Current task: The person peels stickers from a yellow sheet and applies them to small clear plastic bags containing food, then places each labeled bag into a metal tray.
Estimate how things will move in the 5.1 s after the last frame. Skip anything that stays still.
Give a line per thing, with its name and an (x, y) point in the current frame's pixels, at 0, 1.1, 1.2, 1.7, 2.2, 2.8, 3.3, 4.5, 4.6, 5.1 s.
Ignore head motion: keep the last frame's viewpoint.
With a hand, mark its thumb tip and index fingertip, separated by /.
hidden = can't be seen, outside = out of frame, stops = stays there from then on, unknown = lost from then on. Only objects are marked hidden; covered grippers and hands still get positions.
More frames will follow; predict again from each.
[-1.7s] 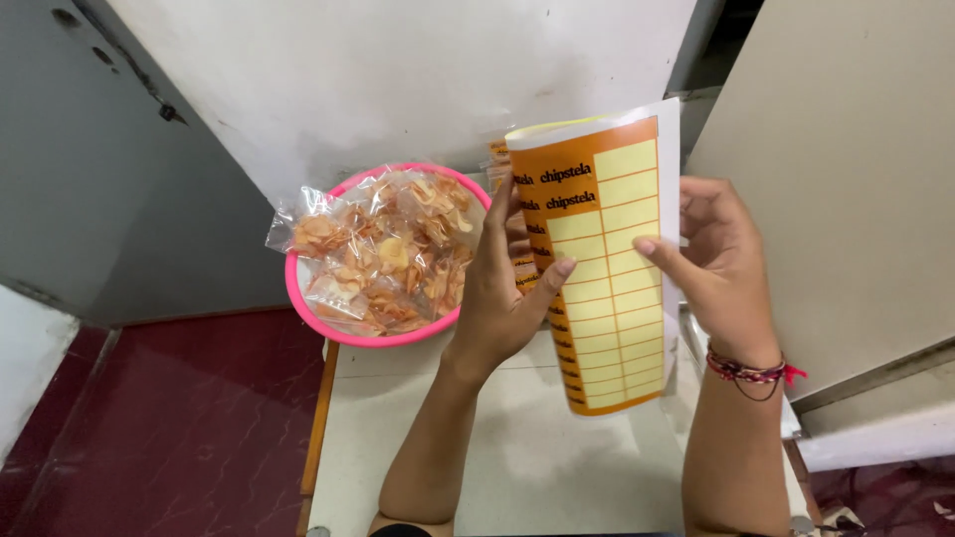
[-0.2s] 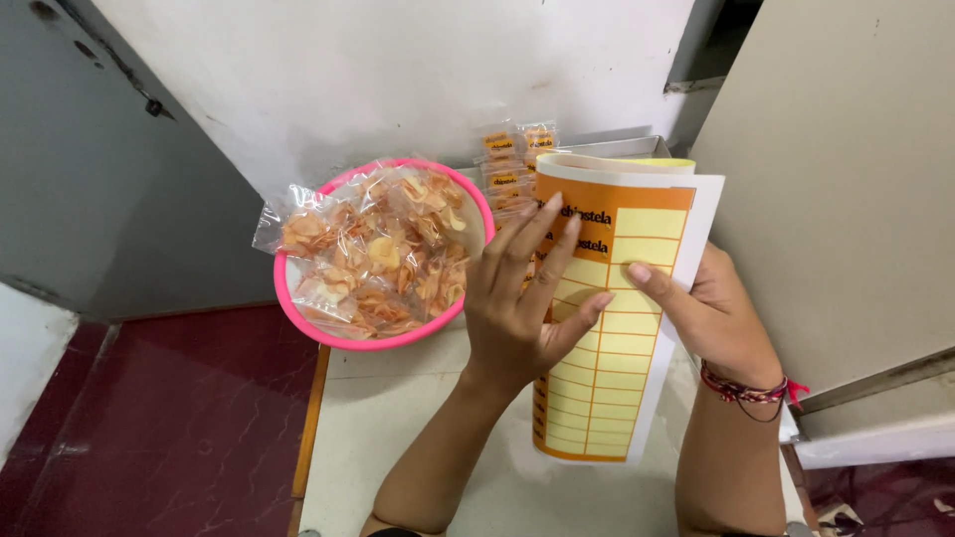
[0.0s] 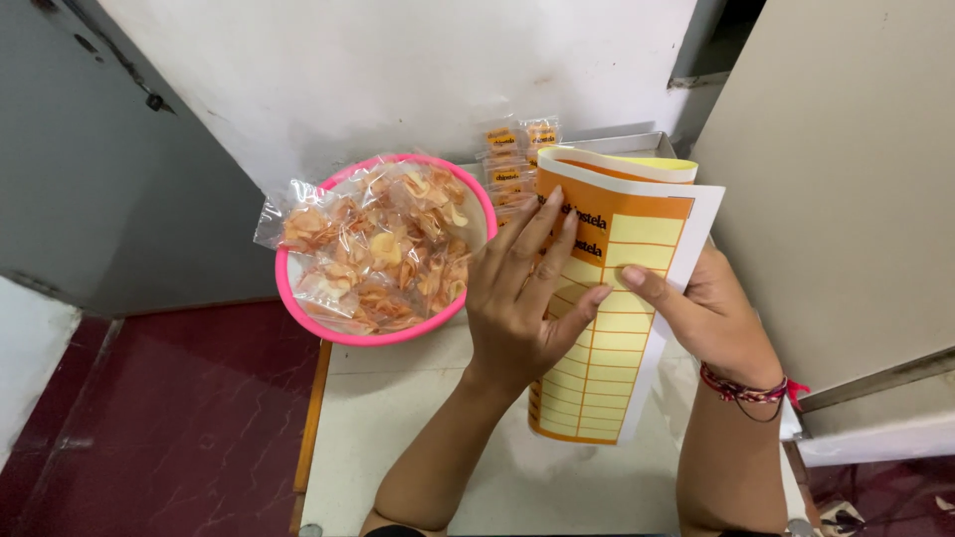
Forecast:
yellow sticker sheet: (612, 301) (618, 314) (619, 314) (616, 320) (613, 317) (607, 326) (612, 324) (646, 319) stops
orange chipstela sticker: (583, 248) (584, 260) (584, 260) (577, 266) (576, 261) (566, 271) hidden (576, 286) (574, 285) (599, 242)
left hand: (607, 281)/(575, 222) (602, 279)/(585, 247) (602, 278)/(585, 244) (585, 277)/(569, 249) (577, 271)/(569, 280) (573, 273)/(559, 283) (564, 272)/(551, 282) (577, 306)/(594, 306) (575, 308)/(592, 305) (586, 294)/(560, 260)
right hand: (628, 268)/(603, 233) (618, 286)/(593, 272) (620, 285)/(590, 261) (618, 290)/(584, 273) (620, 285)/(594, 275) (614, 282)/(599, 282) (605, 280)/(577, 254) (596, 267)/(583, 279) (600, 265)/(590, 285) (621, 237)/(618, 251)

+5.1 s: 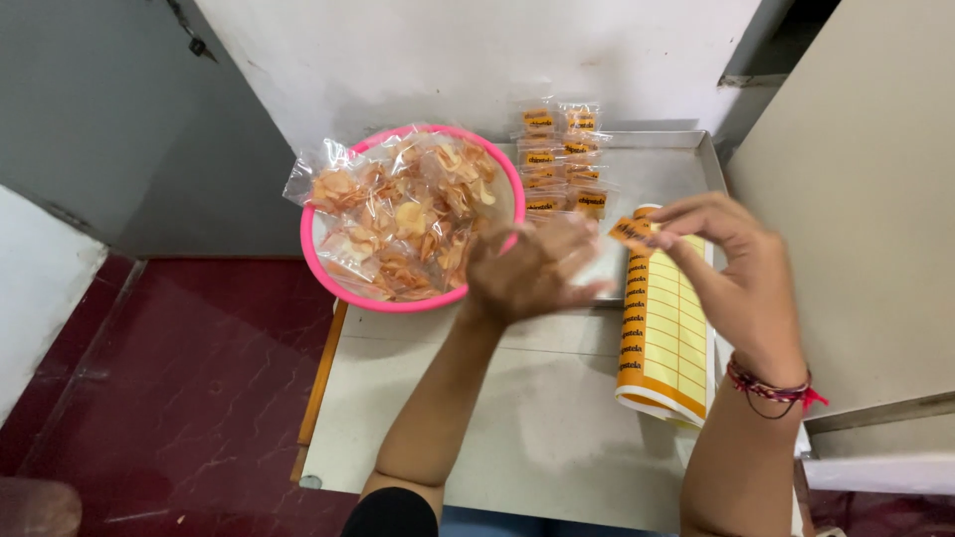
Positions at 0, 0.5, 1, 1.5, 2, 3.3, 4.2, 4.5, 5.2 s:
orange chipstela sticker: (634, 234) (670, 222) (670, 224) (669, 227) (803, 125) (663, 167) (837, 237) (692, 241) (627, 257)
small clear bag of chips: hidden hidden (458, 163) (466, 175) (657, 227) (617, 290) (611, 304) (591, 288) (597, 289)
left hand: (615, 285)/(594, 247) (491, 217)/(463, 190) (486, 195)/(460, 180) (461, 191)/(459, 189) (605, 251)/(600, 245) (626, 289)/(604, 203) (624, 291)/(617, 292) (602, 248)/(594, 254) (579, 249)/(596, 263)
right hand: (659, 232)/(653, 246) (693, 223)/(689, 232) (692, 232)/(684, 235) (693, 239)/(690, 240) (742, 216)/(800, 165) (640, 273)/(679, 179) (853, 267)/(861, 258) (724, 250)/(716, 249) (655, 247)/(651, 263)

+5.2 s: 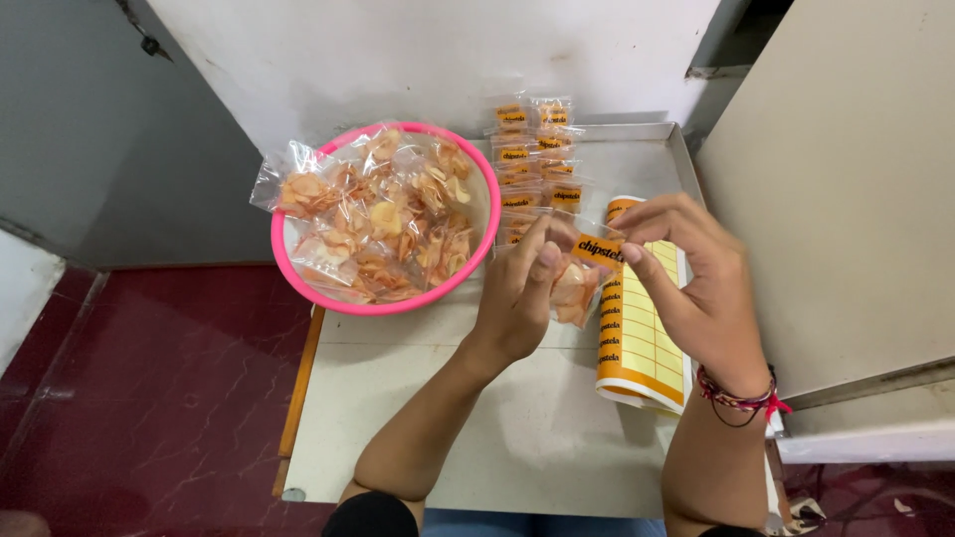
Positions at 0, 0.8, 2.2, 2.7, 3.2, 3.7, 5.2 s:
small clear bag of chips: (573, 283) (585, 289) (585, 285) (580, 282) (581, 275) (580, 278) (593, 292)
left hand: (553, 244)/(571, 257) (597, 261)/(583, 261) (577, 251)/(581, 260) (571, 248)/(563, 264) (574, 250)/(572, 262) (569, 252)/(569, 263) (575, 273)/(588, 275)
right hand: (627, 240)/(624, 255) (620, 244)/(625, 260) (616, 238)/(615, 249) (595, 251)/(608, 253) stops

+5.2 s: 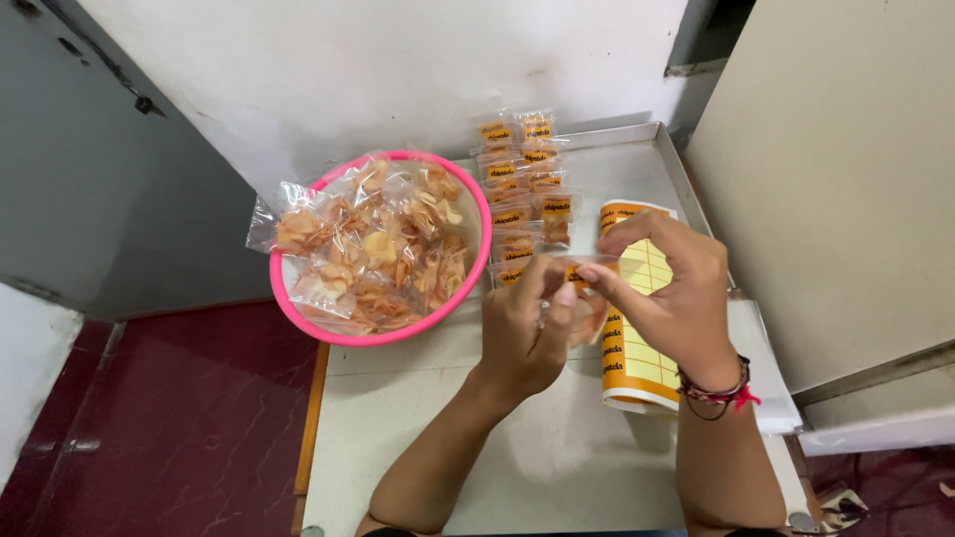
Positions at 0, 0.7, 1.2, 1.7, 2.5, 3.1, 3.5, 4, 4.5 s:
orange chipstela sticker: (583, 274) (585, 268) (579, 276) (577, 281) (593, 295) (597, 310) (597, 323) (597, 313) (590, 287)
small clear bag of chips: (582, 306) (585, 300) (594, 308) (593, 312) (599, 334) (595, 350) (593, 367) (591, 357) (584, 325)
left hand: (561, 289)/(576, 289) (556, 274)/(576, 277) (583, 283)/(576, 278) (587, 281)/(583, 282) (604, 298)/(600, 297) (592, 293)/(594, 301) (589, 310)/(590, 312) (579, 300)/(585, 308) (572, 281)/(580, 285)
right hand: (581, 262)/(601, 250) (607, 262)/(612, 276) (601, 267)/(609, 279) (595, 283)/(606, 289) (606, 294)/(626, 313) (608, 289)/(624, 326) (601, 311)/(623, 340) (608, 304)/(624, 326) (598, 280)/(612, 298)

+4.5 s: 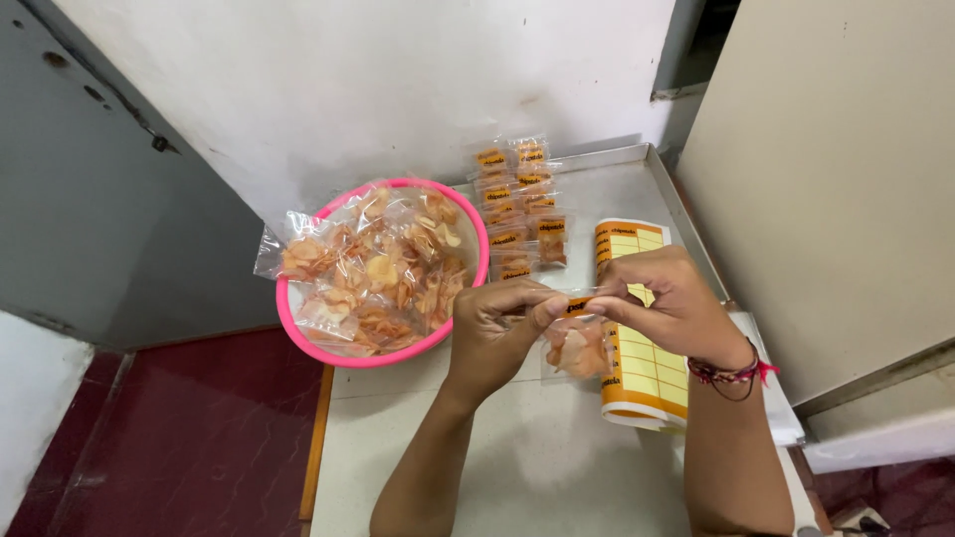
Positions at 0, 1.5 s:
left hand: (563, 299)/(571, 303) (579, 313)/(578, 308)

